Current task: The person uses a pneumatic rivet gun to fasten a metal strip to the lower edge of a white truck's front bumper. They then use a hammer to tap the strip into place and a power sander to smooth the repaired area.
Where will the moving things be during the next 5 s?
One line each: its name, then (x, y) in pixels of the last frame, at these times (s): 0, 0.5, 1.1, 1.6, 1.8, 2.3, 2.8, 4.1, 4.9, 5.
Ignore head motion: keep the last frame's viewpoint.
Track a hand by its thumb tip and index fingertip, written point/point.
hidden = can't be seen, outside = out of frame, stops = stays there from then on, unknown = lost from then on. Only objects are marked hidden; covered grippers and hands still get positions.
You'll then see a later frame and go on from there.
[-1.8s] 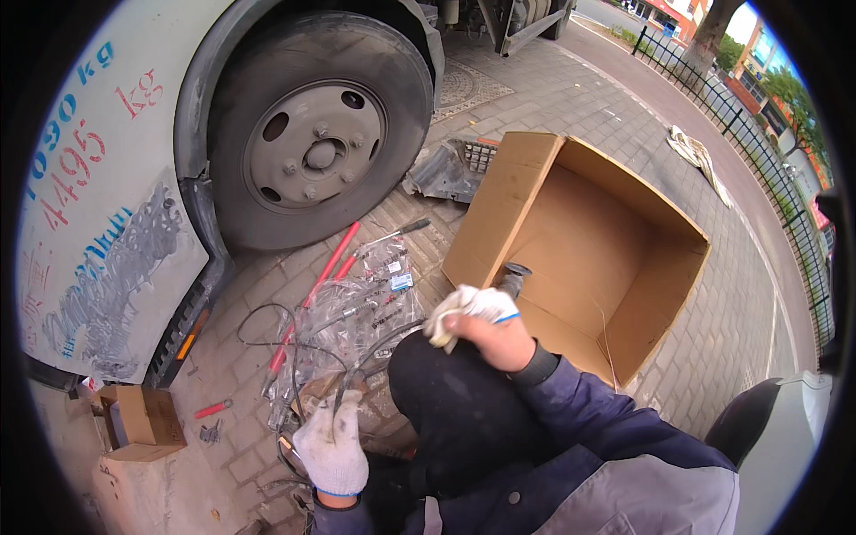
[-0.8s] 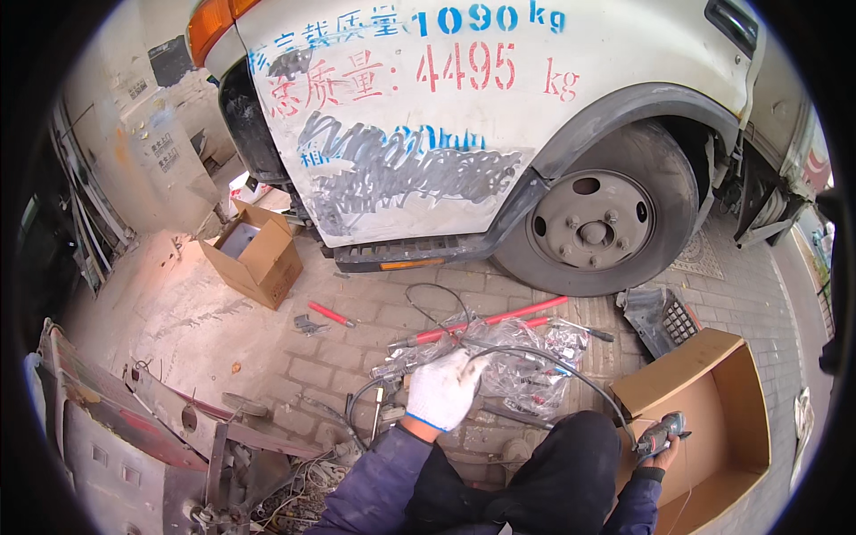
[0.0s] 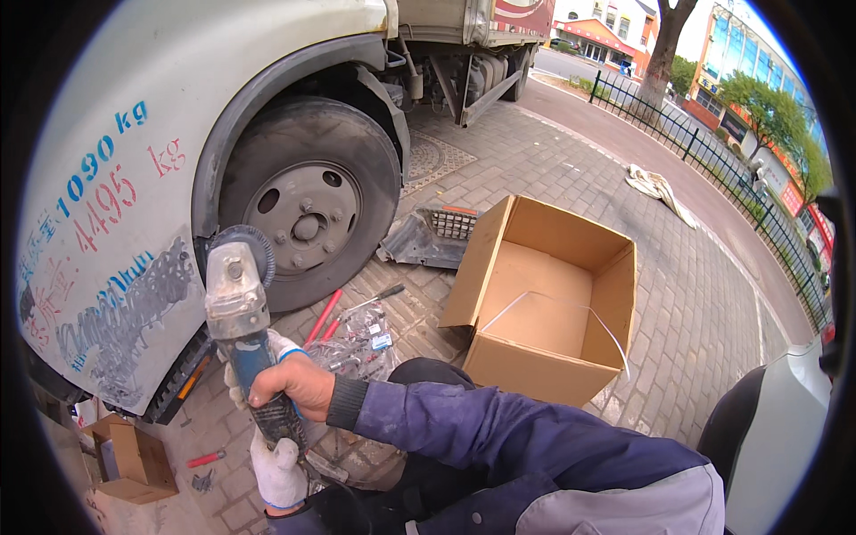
corded angle grinder with sanding disc: (246, 334) (221, 366) (253, 331) (225, 346) (206, 345) (189, 306) (196, 306) (196, 323) (185, 316) (188, 311)
left hand: (292, 438)/(279, 402) (289, 413)/(260, 416) (283, 388)/(257, 377) (274, 406)/(241, 401) (249, 402)/(218, 397) (212, 360)/(191, 355) (211, 361)/(192, 355) (208, 379)/(190, 372) (209, 364)/(191, 356) (209, 364)/(190, 356)
right hand: (255, 393)/(234, 348) (223, 355)/(229, 351) (272, 305)/(260, 327) (226, 343)/(227, 354) (204, 371)/(205, 363) (181, 340)/(182, 321) (185, 350)/(184, 337) (184, 357)/(183, 353) (178, 360)/(177, 346) (178, 357)/(178, 345)

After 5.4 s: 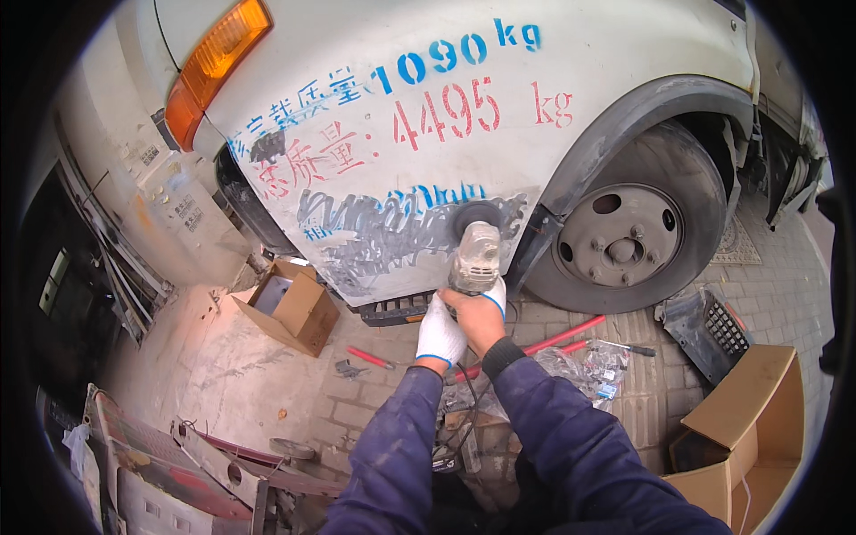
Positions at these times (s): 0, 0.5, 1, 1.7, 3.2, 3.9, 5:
corded angle grinder with sanding disc: (475, 261) (477, 257) (444, 281) (450, 287) (477, 291) (424, 284) (386, 280)
left hand: (462, 310)/(449, 293) (466, 312)/(457, 296) (462, 328)/(450, 312) (464, 336)/(453, 317) (461, 332)/(444, 316) (449, 332)/(437, 314) (428, 323)/(415, 303)
right hand: (438, 294)/(448, 277) (438, 298)/(448, 280) (430, 311)/(444, 290) (434, 316)/(449, 296) (443, 320)/(445, 310) (410, 319)/(420, 298) (392, 306)/(400, 283)

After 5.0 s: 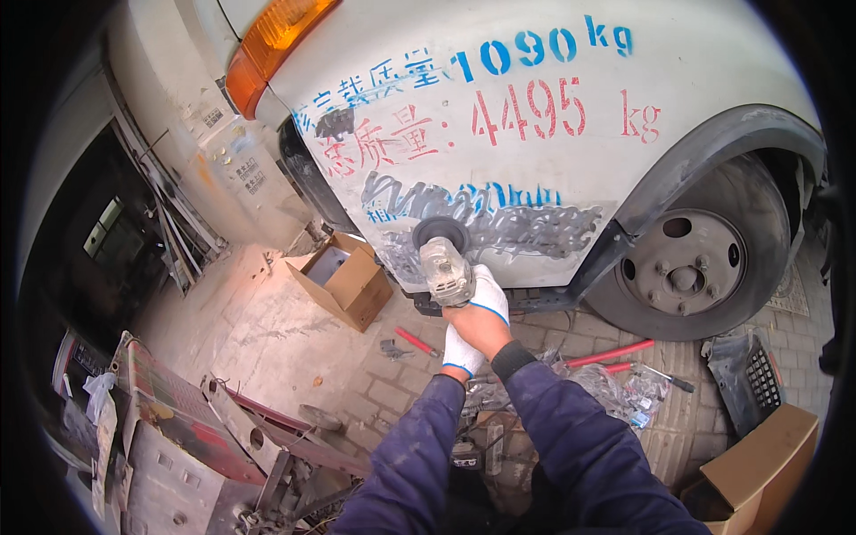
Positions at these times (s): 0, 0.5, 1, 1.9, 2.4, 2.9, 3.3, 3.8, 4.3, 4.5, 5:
corded angle grinder with sanding disc: (445, 270) (452, 247) (459, 248) (423, 242) (405, 249) (428, 245) (419, 256) (438, 249) (420, 245) (402, 272) (391, 249)
left hand: (480, 319)/(470, 297) (473, 310)/(465, 288) (480, 307)/(469, 284) (452, 307)/(447, 285) (443, 306)/(434, 284) (458, 310)/(445, 284) (459, 309)/(446, 283) (466, 316)/(455, 293) (459, 313)/(451, 292) (433, 311)/(435, 297) (432, 308)/(430, 287)
right hand: (448, 299)/(459, 277) (437, 287)/(453, 261) (443, 284)/(457, 265) (412, 278)/(422, 259) (399, 279)/(410, 260) (415, 280)/(426, 261) (420, 287)/(431, 265) (427, 285)/(442, 266) (415, 288)/(429, 269) (407, 299)/(416, 280) (391, 288)/(404, 266)

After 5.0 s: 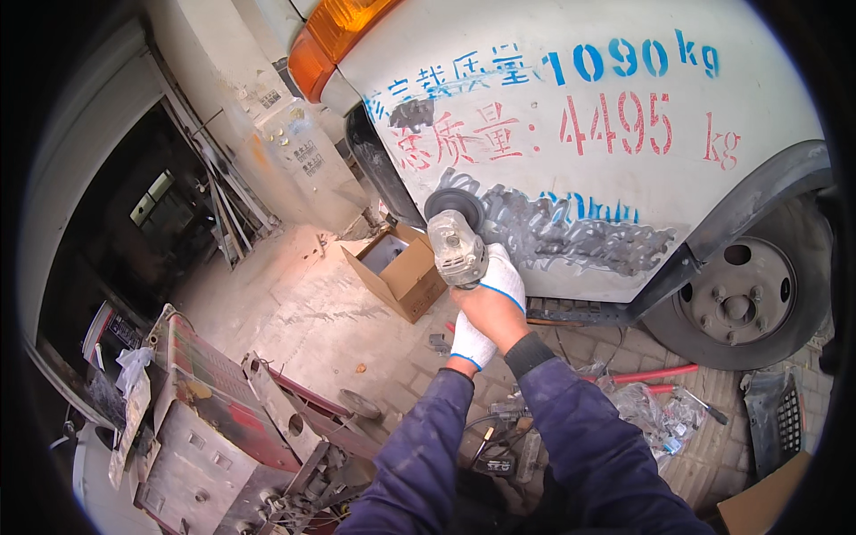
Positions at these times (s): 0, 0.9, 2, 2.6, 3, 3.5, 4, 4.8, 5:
corded angle grinder with sanding disc: (456, 246) (430, 237) (429, 241) (431, 249) (419, 248) (471, 275) (487, 285) (481, 298) (482, 305)
left hand: (492, 310)/(491, 288) (468, 288)/(472, 269) (468, 295)/(469, 274) (463, 296)/(466, 280) (452, 297)/(458, 280) (524, 338)/(523, 318) (538, 343)/(537, 323) (537, 353)/(536, 333) (535, 355)/(535, 336)
right hand: (455, 287)/(470, 266) (437, 273)/(454, 248) (438, 281)/(451, 254) (437, 283)/(449, 258) (434, 286)/(448, 261) (477, 318)/(492, 295) (494, 327)/(506, 306) (494, 334)/(502, 314) (492, 337)/(502, 318)

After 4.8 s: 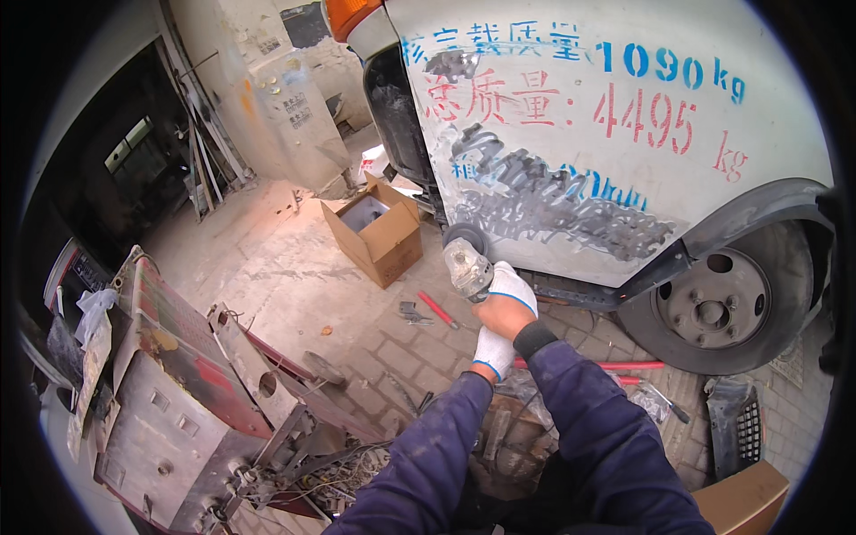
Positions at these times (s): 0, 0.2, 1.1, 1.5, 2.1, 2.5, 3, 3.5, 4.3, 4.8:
corded angle grinder with sanding disc: (468, 266) (468, 274) (478, 276) (487, 284) (470, 277) (465, 283) (469, 274) (524, 262) (519, 253) (481, 265)
left hand: (515, 329)/(516, 309) (514, 331)/(514, 312) (523, 339)/(521, 324) (529, 341)/(529, 334) (518, 336)/(518, 322) (512, 335)/(513, 322) (515, 330)/(514, 314) (547, 332)/(546, 312) (541, 320)/(539, 299) (525, 321)/(522, 302)
right hand: (481, 303)/(491, 284) (479, 306)/(490, 288) (486, 314)/(500, 292) (495, 319)/(509, 297) (482, 310)/(495, 291) (477, 315)/(489, 295) (479, 307)/(492, 288) (517, 305)/(534, 283) (510, 295)/(528, 273) (492, 300)/(505, 277)

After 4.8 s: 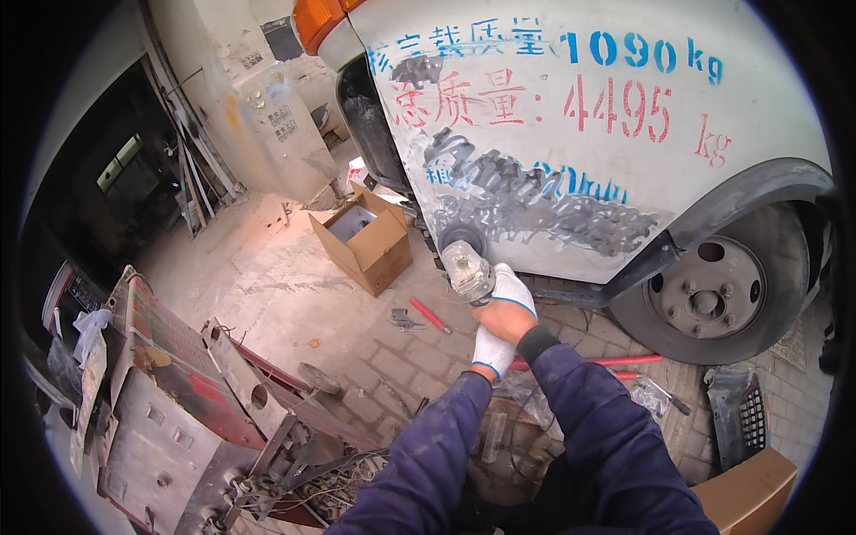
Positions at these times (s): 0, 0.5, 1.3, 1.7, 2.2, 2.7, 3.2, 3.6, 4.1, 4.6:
corded angle grinder with sanding disc: (467, 269) (464, 262) (444, 254) (430, 251) (457, 251) (443, 253) (427, 253) (431, 244) (419, 121) (410, 128)
left hand: (515, 323)/(512, 303) (509, 322)/(506, 301) (490, 307)/(488, 288) (472, 302)/(471, 283) (493, 309)/(491, 291) (480, 312)/(477, 294) (467, 311)/(465, 294) (475, 303)/(472, 284) (468, 211)/(453, 183) (452, 219)/(441, 188)
right hand: (478, 304)/(490, 280) (473, 298)/(485, 276) (456, 285)/(470, 262) (444, 286)/(458, 260) (460, 287)/(475, 262) (445, 291)/(457, 263) (436, 291)/(448, 263) (439, 283)/(452, 257) (400, 175)/(434, 148) (390, 180)/(425, 147)

